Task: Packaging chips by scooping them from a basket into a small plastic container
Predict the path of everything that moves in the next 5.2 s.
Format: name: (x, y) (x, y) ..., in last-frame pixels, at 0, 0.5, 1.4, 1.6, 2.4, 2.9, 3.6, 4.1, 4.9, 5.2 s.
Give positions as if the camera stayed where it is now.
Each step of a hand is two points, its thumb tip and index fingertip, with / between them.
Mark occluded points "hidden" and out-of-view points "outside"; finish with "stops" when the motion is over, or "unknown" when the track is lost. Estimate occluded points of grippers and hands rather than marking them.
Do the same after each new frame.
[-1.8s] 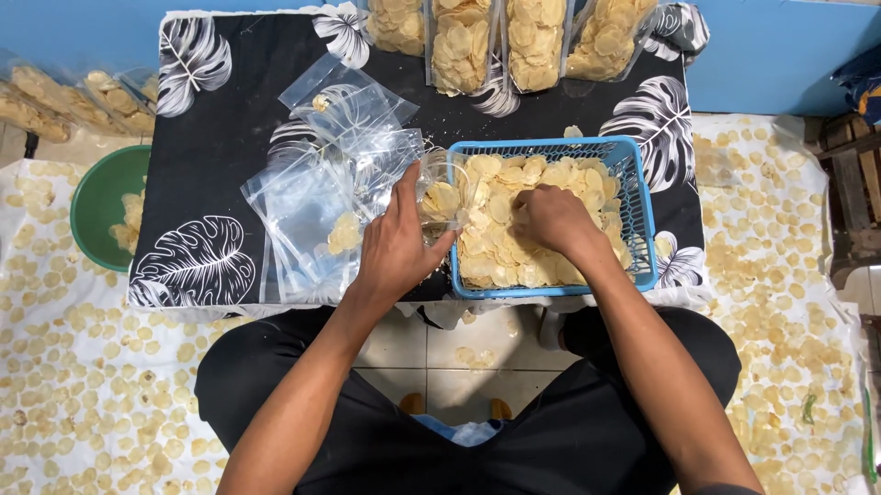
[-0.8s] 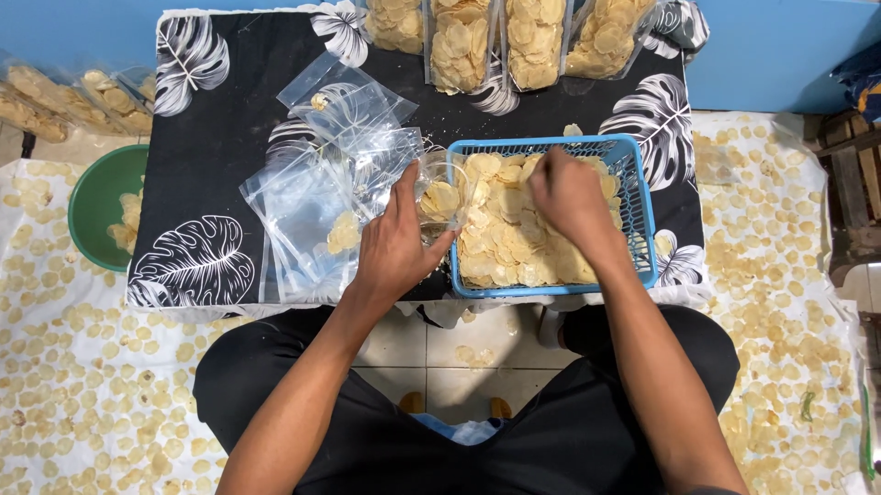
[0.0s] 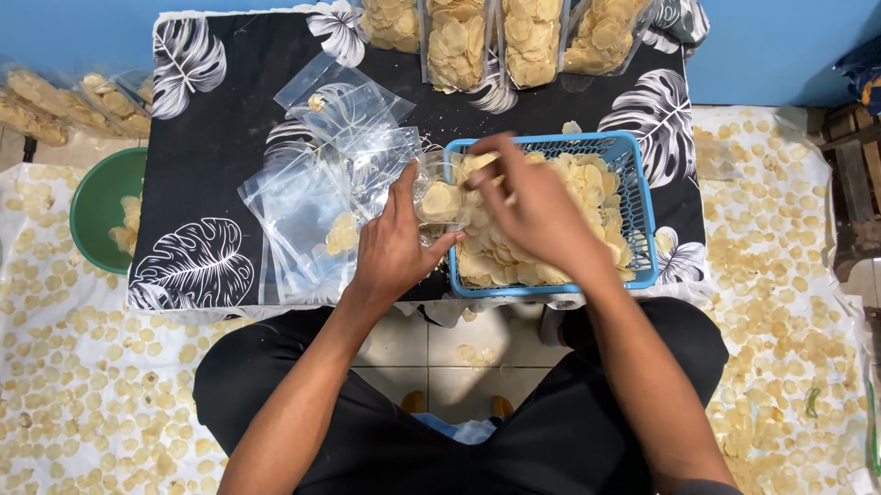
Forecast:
small bunch of pale chips: hidden hidden (516, 146) (480, 158) hidden hidden hidden hidden hidden hidden
small bunch of pale chips: hidden hidden hidden hidden hidden hidden (524, 209) (518, 175) (440, 188) hidden
left hand: (455, 234)/(414, 163) (449, 231)/(420, 165) (450, 233)/(423, 164) (450, 232)/(421, 164) (448, 231)/(416, 165) (431, 224)/(392, 158) (450, 227)/(398, 165) (453, 228)/(404, 166) stops
right hand: (482, 181)/(471, 147) (513, 223)/(508, 197) (520, 147)/(527, 107) (496, 161)/(495, 127) (517, 159)/(512, 146) (533, 231)/(528, 218) (528, 204)/(526, 209) (532, 171)/(529, 167) (470, 192)/(458, 192) (478, 180)/(460, 178)

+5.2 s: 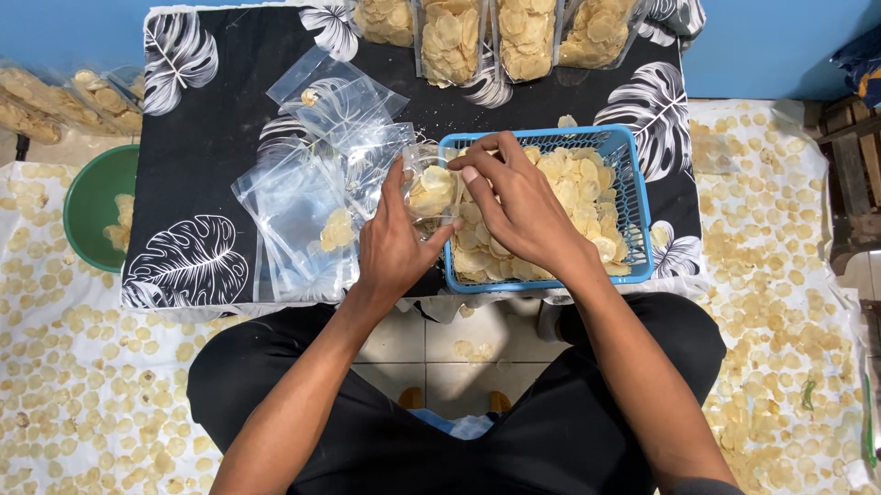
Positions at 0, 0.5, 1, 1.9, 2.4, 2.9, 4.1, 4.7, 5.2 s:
clear plastic pouch of chips: (431, 188) (435, 191) (434, 178) (451, 198) (445, 202) (446, 213) (439, 213) (423, 203) (417, 198)
left hand: (449, 221)/(399, 160) (449, 221)/(402, 158) (453, 237)/(382, 156) (441, 224)/(382, 154) (403, 172)/(386, 150) (410, 170)/(393, 166) (378, 172)/(388, 192) (448, 236)/(396, 127) (417, 229)/(390, 136)
right hand: (471, 173)/(453, 171) (436, 202)/(456, 229) (457, 195)/(456, 205) (494, 206)/(485, 208) (472, 221)/(458, 213) (480, 238)/(459, 233) (476, 229)/(460, 247) (445, 226)/(428, 220) (485, 280)/(491, 186)

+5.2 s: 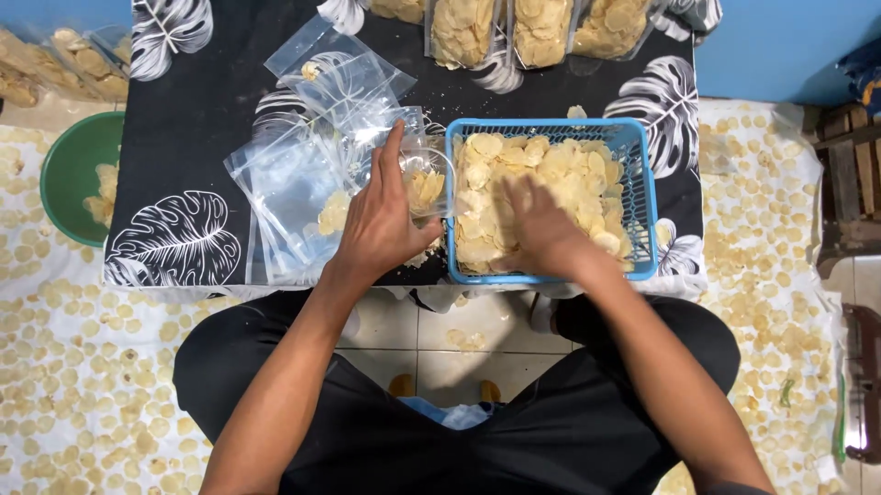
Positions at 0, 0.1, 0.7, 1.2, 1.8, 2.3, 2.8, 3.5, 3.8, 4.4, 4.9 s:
clear plastic pouch of chips: (423, 186) (425, 185) (427, 181) (445, 191) (444, 188) (446, 190) (451, 190) (448, 187) (434, 183) stops
small bunch of pale chips: hidden hidden hidden hidden hidden hidden (512, 157) (470, 183) hidden hidden hidden
left hand: (420, 219)/(397, 119) (420, 220)/(404, 119) (422, 220)/(406, 131) (462, 225)/(422, 145) (443, 221)/(421, 148) (442, 224)/(425, 150) (450, 223)/(434, 144) (465, 226)/(416, 132) (451, 208)/(395, 130) (449, 218)/(399, 139) (442, 221)/(410, 144)
right hand: (486, 272)/(496, 176) (482, 269)/(481, 183) (524, 207)/(529, 164) (537, 214)/(532, 194) (541, 204)/(530, 191) (534, 209)/(531, 202) (513, 158)/(520, 130) (511, 180)/(484, 174) (529, 159)/(503, 145) (500, 211)/(491, 195) (521, 196)/(524, 199)

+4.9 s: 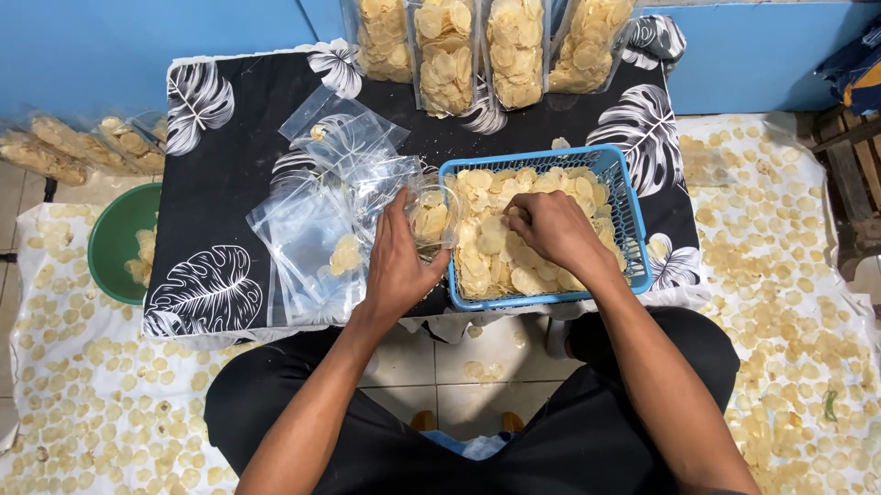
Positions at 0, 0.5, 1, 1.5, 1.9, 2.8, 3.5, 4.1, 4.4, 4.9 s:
small bunch of pale chips: hidden (482, 181) (448, 211) hidden hidden hidden hidden hidden hidden hidden
right hand: (511, 222)/(516, 225) (502, 180)/(497, 173) (464, 211)/(456, 188) (502, 216)/(508, 205) (515, 251)/(508, 235) (523, 235)/(516, 230) (494, 188)/(484, 174) (521, 239)/(509, 228) (503, 261)/(497, 250) (508, 235)/(502, 222)

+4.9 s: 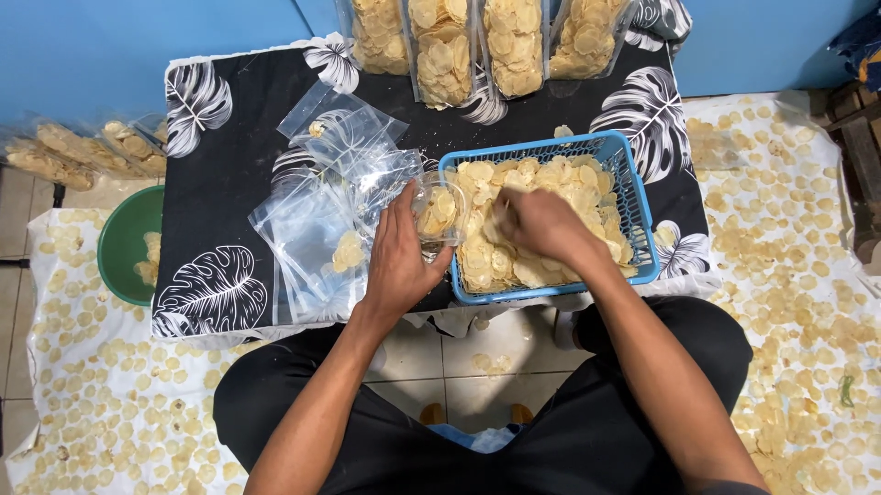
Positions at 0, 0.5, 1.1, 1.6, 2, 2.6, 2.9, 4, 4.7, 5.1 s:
left hand: (444, 245)/(413, 178) (449, 245)/(415, 178) (441, 236)/(403, 181) (432, 239)/(378, 174) (439, 243)/(391, 177) (435, 249)/(396, 176) (438, 248)/(401, 178) (450, 246)/(405, 177) stops
right hand: (510, 226)/(503, 213) (469, 192)/(451, 162) (537, 225)/(535, 204) (516, 239)/(498, 216) (483, 248)/(465, 221) (530, 225)/(513, 216) (535, 236)/(510, 214) (499, 235)/(496, 227) (466, 188)/(452, 162) (471, 191)/(448, 166)

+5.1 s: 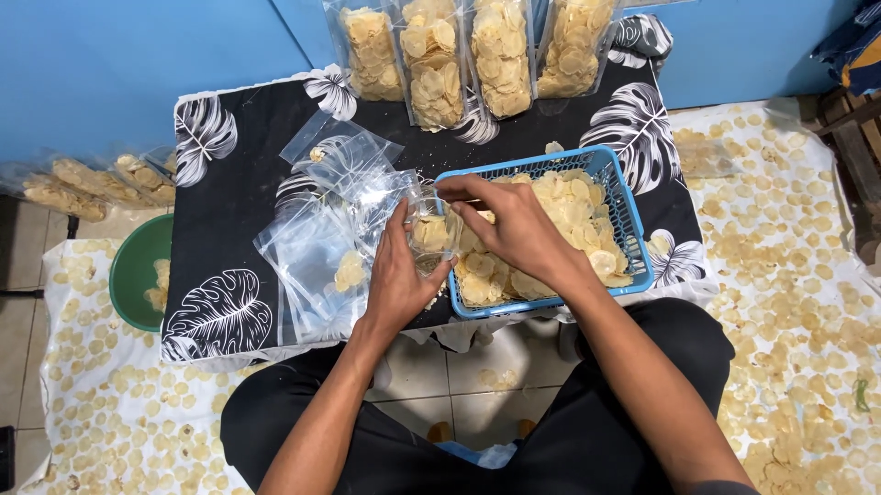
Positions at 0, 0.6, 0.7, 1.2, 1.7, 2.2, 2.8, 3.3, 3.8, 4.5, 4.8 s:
clear plastic pouch of chips: (431, 232) (418, 230) (418, 219) (420, 230) (428, 233) stops
left hand: (447, 262)/(405, 197) (432, 262)/(380, 198) (430, 260)/(381, 198) (445, 258)/(394, 207) (446, 258)/(403, 203) (436, 253)/(397, 202) (434, 263)/(403, 203) (438, 259)/(408, 201) (440, 265)/(399, 203) (435, 267)/(403, 207) (436, 267)/(405, 206)
right hand: (461, 208)/(438, 186) (526, 220)/(523, 199) (523, 226)/(517, 210) (510, 228)/(513, 224) (462, 211)/(459, 204) (503, 213)/(496, 203) (497, 225)/(493, 222) (452, 214)/(439, 210) (507, 201)/(496, 190) (500, 225)/(515, 221) (507, 215)/(524, 220)

